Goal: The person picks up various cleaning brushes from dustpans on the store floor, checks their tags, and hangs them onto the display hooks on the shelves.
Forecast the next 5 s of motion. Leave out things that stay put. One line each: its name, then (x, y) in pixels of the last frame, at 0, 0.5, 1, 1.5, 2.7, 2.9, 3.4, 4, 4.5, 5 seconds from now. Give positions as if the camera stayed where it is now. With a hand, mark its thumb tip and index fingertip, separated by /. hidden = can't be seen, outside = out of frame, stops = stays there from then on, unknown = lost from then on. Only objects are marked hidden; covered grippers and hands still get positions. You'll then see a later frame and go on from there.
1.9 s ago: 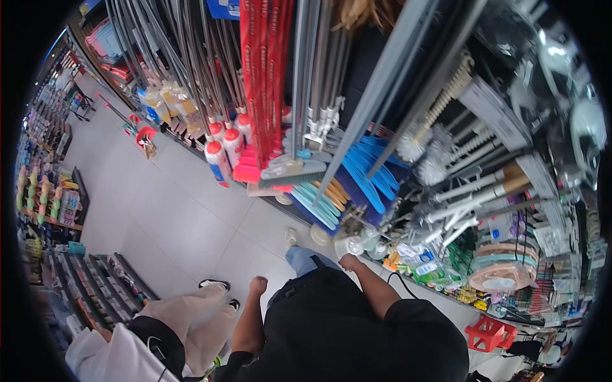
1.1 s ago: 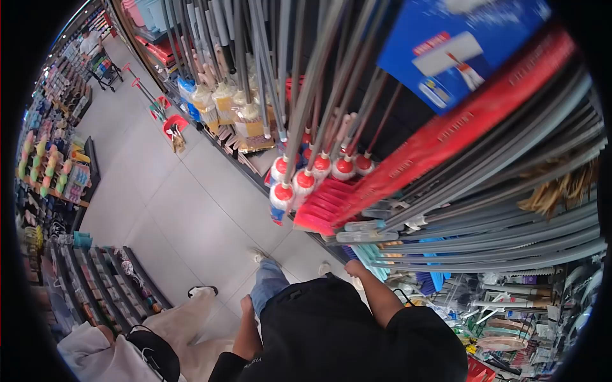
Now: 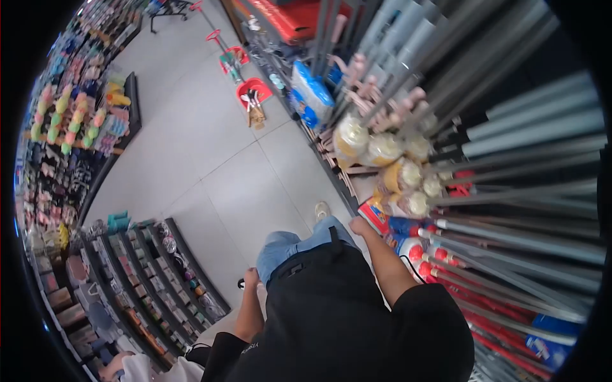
wooden-handled dish brush: hidden (254, 104) (254, 104) (254, 104) (255, 100) (257, 93) (250, 81) (211, 63) (176, 58) (166, 54)
wooden-handled dish brush: hidden (258, 103) (258, 103) (258, 103) (258, 101) (260, 95) (254, 83) (215, 64) (182, 58) (183, 41)
left hand: (257, 270)/(259, 271) (215, 223)/(218, 225) (174, 142)/(176, 143) (206, 113)/(207, 114) (252, 110)/(250, 114) (253, 108)/(250, 112) (237, 122)/(237, 125) (204, 64)/(209, 57) (186, 56)/(190, 52) (165, 61)/(170, 61)
right hand: (349, 224)/(352, 226) (284, 151)/(287, 153) (256, 128)/(259, 131) (253, 103)/(255, 107) (255, 107)/(260, 106) (257, 102)/(262, 101) (252, 91)/(255, 89) (208, 70)/(209, 75) (190, 50)/(183, 62) (173, 49)/(176, 49)

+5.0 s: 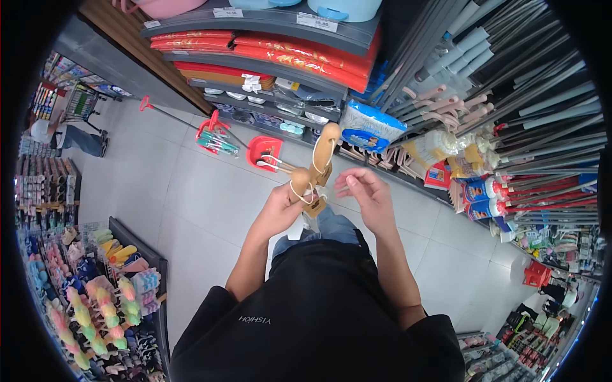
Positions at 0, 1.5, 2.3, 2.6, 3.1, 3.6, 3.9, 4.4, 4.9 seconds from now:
wooden-handled dish brush: (300, 187) (463, 198) (496, 196) (509, 226) (518, 264) (526, 265) (539, 262) (544, 262) (548, 276)
wooden-handled dish brush: (323, 155) (492, 193) (517, 211) (521, 242) (523, 282) (531, 279) (543, 276) (546, 275) (549, 287)
left hand: (312, 197)/(313, 192) (476, 201)/(479, 194) (505, 200)/(505, 192) (519, 234)/(519, 227) (529, 270)/(524, 268) (535, 270)/(532, 267) (545, 267)/(544, 263) (551, 264)/(548, 264) (553, 279)/(550, 277)
right hand: (351, 177)/(343, 174) (498, 198)/(497, 192) (514, 207)/(512, 206) (527, 242)/(525, 238) (531, 277)/(532, 274) (538, 273)/(538, 271) (548, 268)/(548, 266) (551, 269)/(551, 268) (554, 284)/(552, 283)

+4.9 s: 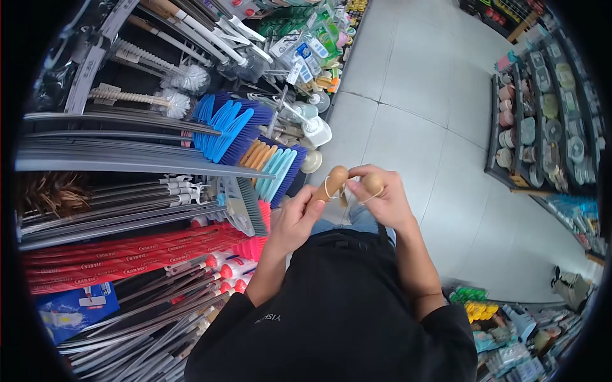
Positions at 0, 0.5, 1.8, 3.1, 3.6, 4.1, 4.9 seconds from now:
wooden-handled dish brush: (330, 187) (376, 96) outside outside outside outside outside
wooden-handled dish brush: (372, 186) (399, 98) outside outside outside outside outside
left hand: (322, 201)/(323, 201) (371, 102)/(371, 108) outside outside outside outside outside
right hand: (350, 182)/(350, 177) (386, 100)/(387, 104) outside outside outside outside outside

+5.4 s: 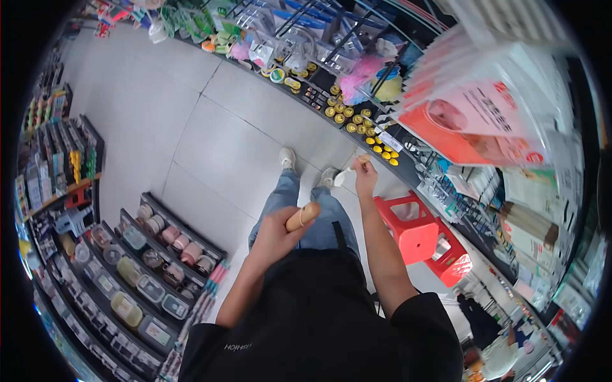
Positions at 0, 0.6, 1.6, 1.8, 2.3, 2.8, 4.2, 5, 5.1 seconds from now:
wooden-handled dish brush: (296, 221) (287, 215) (292, 209) (293, 206) (297, 201) (289, 177) (325, 188) (335, 178) (341, 176)
wooden-handled dish brush: (353, 170) (368, 146) (381, 129) (380, 127) stops
left hand: (310, 222)/(304, 219) (297, 217)/(295, 213) (298, 216)/(298, 207) (297, 214)/(300, 205) (303, 209)/(303, 201) (292, 183)/(275, 158) (318, 175)/(323, 168) (332, 166)/(335, 162) (337, 165)/(339, 161)
right hand: (355, 161)/(357, 159) (377, 141)/(380, 139) (391, 126)/(394, 127) (390, 122)/(394, 125) (388, 124)/(393, 128) (311, 183)/(307, 180) (323, 195)/(318, 194) (343, 170)/(337, 173) (347, 166)/(341, 167)

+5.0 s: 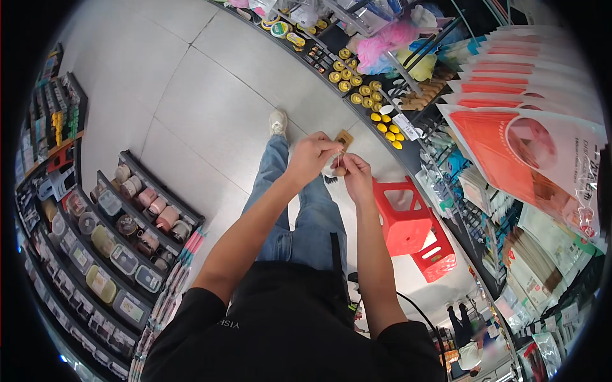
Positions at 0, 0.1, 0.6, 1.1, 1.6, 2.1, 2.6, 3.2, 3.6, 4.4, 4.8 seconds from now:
wooden-handled dish brush: (337, 167) (343, 164) (351, 121) (387, 121) (392, 107) (395, 107) (396, 110) (393, 109) (392, 109) (392, 109) hidden
left hand: (335, 150)/(339, 146) (340, 149)/(343, 144) (330, 154)/(332, 150) (301, 186)/(303, 185) (292, 192)/(294, 192) (292, 195)/(294, 194) (290, 194)/(291, 194) (284, 191)/(285, 191) (283, 188)/(283, 187) (199, 197)/(202, 195) (178, 193)/(182, 190)
right hand: (347, 156)/(339, 158) (352, 150)/(344, 150) (377, 134)/(373, 132) (405, 129)/(405, 121) (415, 123)/(415, 115) (414, 118)/(416, 110) (416, 121)/(413, 114) (412, 119)/(410, 114) (379, 133)/(379, 130) (336, 170)/(336, 171) (224, 136)/(230, 133)

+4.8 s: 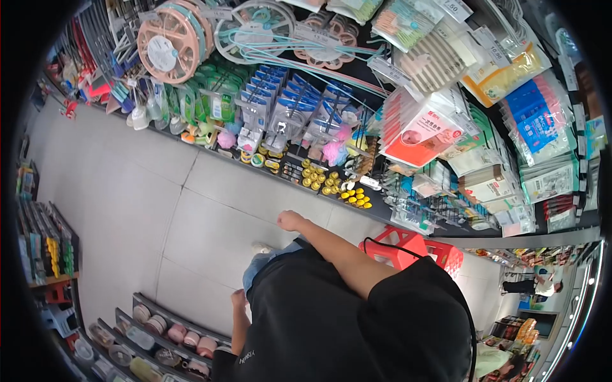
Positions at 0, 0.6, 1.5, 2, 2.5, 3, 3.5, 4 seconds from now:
left hand: (243, 288)/(243, 287) (213, 289)/(214, 288) (140, 274)/(142, 272) (100, 250)/(102, 252) (69, 203)/(71, 203) (66, 202)/(69, 203) (57, 196)/(58, 198) (45, 170)/(46, 171)
right hand: (280, 223)/(281, 222) (277, 212)/(280, 217) (96, 144)/(100, 143) (101, 163)/(105, 161) (117, 157)/(119, 157) (77, 136)/(80, 136) (70, 137)/(73, 136) (66, 138)/(69, 137)

